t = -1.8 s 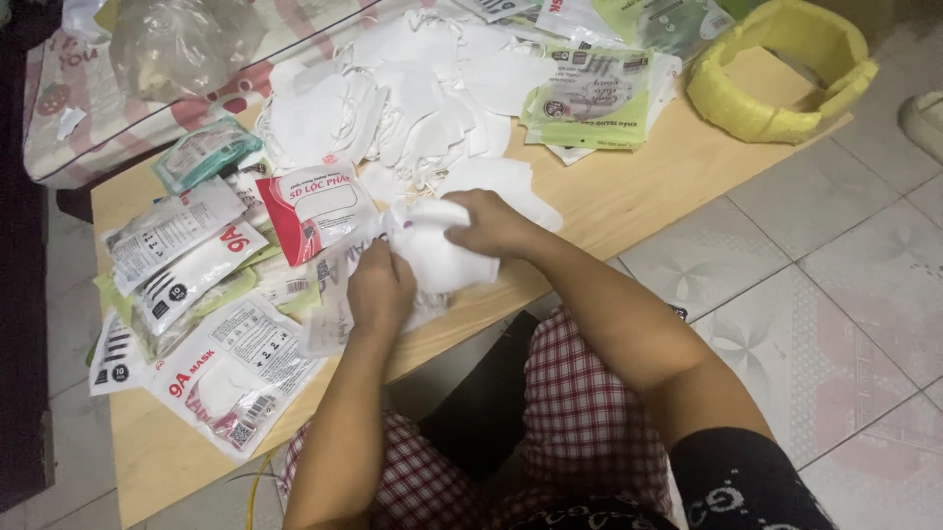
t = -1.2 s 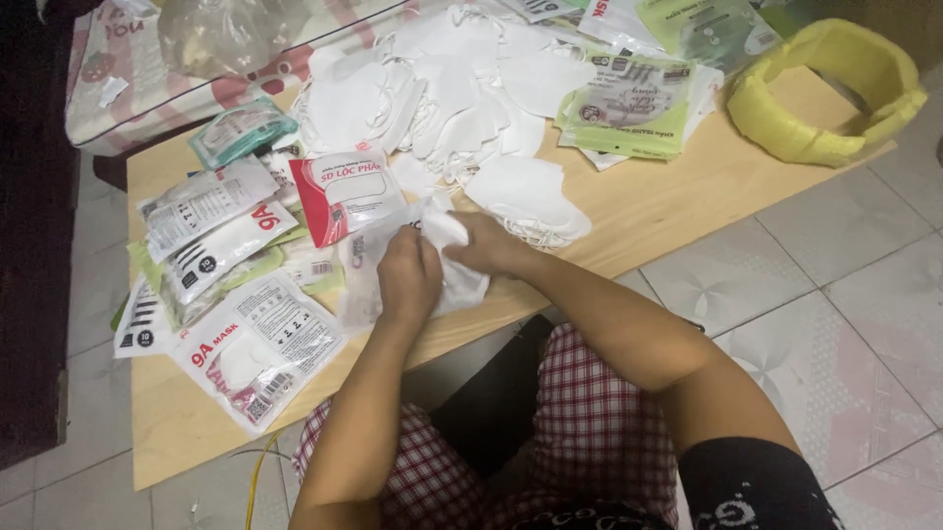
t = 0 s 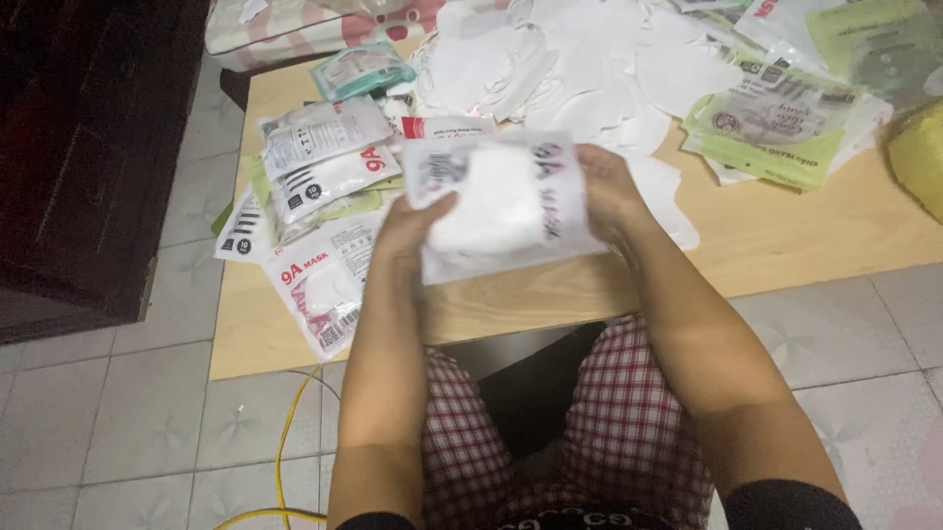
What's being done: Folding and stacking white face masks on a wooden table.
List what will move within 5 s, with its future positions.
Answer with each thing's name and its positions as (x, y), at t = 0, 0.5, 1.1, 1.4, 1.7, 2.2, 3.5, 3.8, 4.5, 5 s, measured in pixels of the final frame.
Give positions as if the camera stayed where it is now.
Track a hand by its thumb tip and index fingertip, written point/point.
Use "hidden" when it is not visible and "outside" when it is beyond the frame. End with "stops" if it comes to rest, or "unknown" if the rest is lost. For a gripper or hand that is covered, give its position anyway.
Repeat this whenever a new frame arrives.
clear 9A mask pouch with purple lettering: (501, 203) (375, 134) stops
bundle of folded white masks: (491, 202) (385, 141) (387, 132) stops
folded white face mask: (659, 199) (659, 199) (629, 187) (615, 180) (534, 191) (497, 185) (487, 203) (491, 208) (480, 212) (464, 219)
folded white face mask: hidden hidden hidden hidden hidden hidden (637, 205) (640, 207) (640, 206) (558, 214)
left hand: (460, 194)/(441, 184) (407, 153)/(349, 138) (496, 193)/(496, 188) (499, 208)/(499, 200) (514, 204)/(500, 187) (456, 184)/(463, 177) (473, 197)/(475, 165) (476, 204)/(487, 187) (474, 203)/(487, 187) (472, 177)/(484, 188)
right hand: (559, 165)/(559, 152) (639, 178)/(654, 156) (647, 184)/(658, 151) (630, 162)/(629, 149) (559, 180)/(554, 172) (581, 163)/(571, 151) (634, 191)/(650, 163) (657, 180)/(660, 162) (660, 168)/(655, 160) (594, 161)/(589, 160)

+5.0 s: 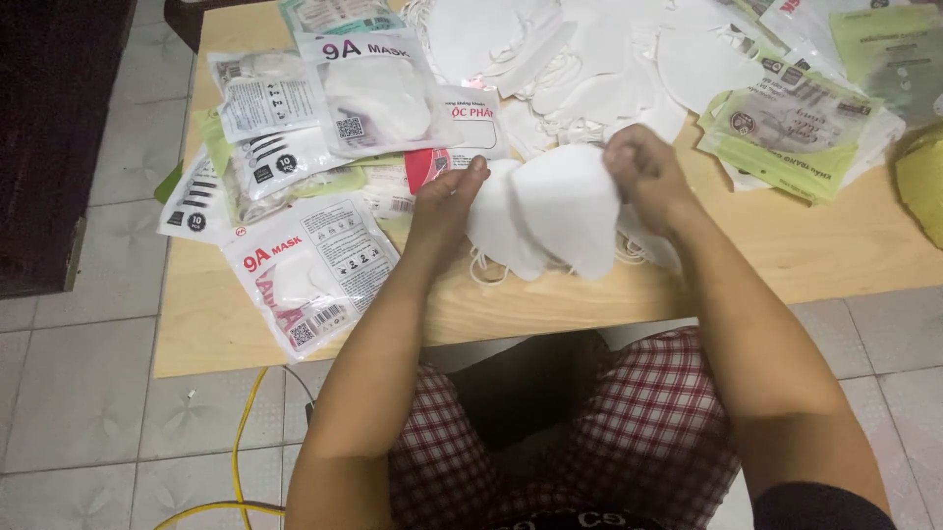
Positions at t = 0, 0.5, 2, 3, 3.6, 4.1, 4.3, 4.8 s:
folded white face mask: (566, 206) (510, 217) hidden hidden hidden hidden hidden hidden
folded white face mask: hidden (638, 205) (519, 214) (510, 213) hidden hidden hidden hidden
folded white face mask: hidden hidden (662, 198) (642, 202) (558, 200) (513, 205) stops
folded white face mask: hidden hidden hidden hidden hidden (639, 202) (637, 201) (637, 169)
left hand: (483, 160)/(491, 172) (483, 186)/(486, 173) (490, 185)/(483, 166) (485, 191)/(490, 171) (502, 167)/(500, 170) (480, 177)/(476, 159) (482, 178)/(472, 147) (479, 178)/(484, 165)
right hand: (611, 152)/(606, 149) (636, 159)/(643, 147) (555, 169)/(561, 158) (670, 175)/(674, 165) (579, 164)/(588, 144) (660, 181)/(674, 157) (663, 186)/(680, 163) (662, 139)/(672, 124)

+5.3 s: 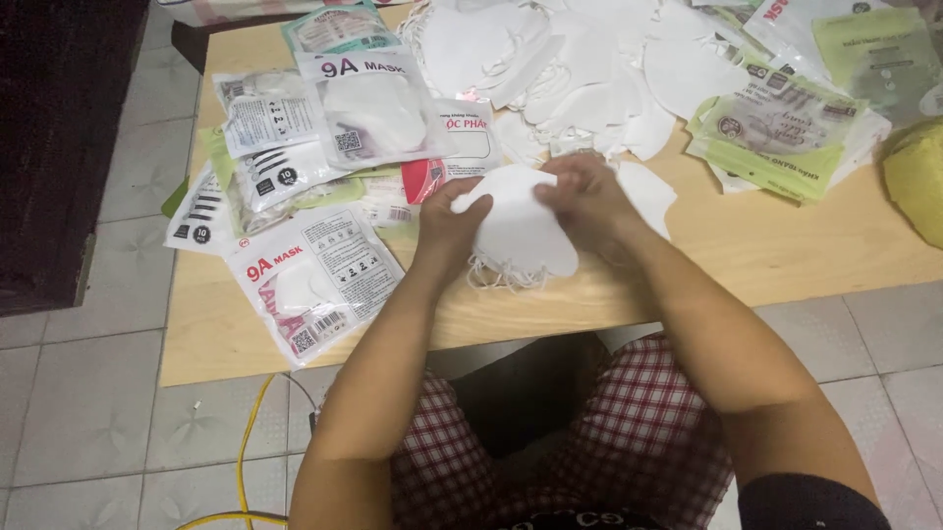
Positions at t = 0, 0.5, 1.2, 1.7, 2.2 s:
folded white face mask: (520, 218) (510, 214) (509, 214) (509, 215) (497, 224)
folded white face mask: (644, 199) (644, 199) (627, 208) (635, 185) (558, 192)
left hand: (487, 195)/(482, 180) (478, 192)/(473, 165) (478, 191)/(474, 164) (478, 192)/(476, 165) (486, 172)/(485, 172)
right hand: (537, 194)/(548, 170) (649, 190)/(664, 167) (653, 191)/(664, 170) (668, 163)/(677, 149) (587, 159)/(593, 136)

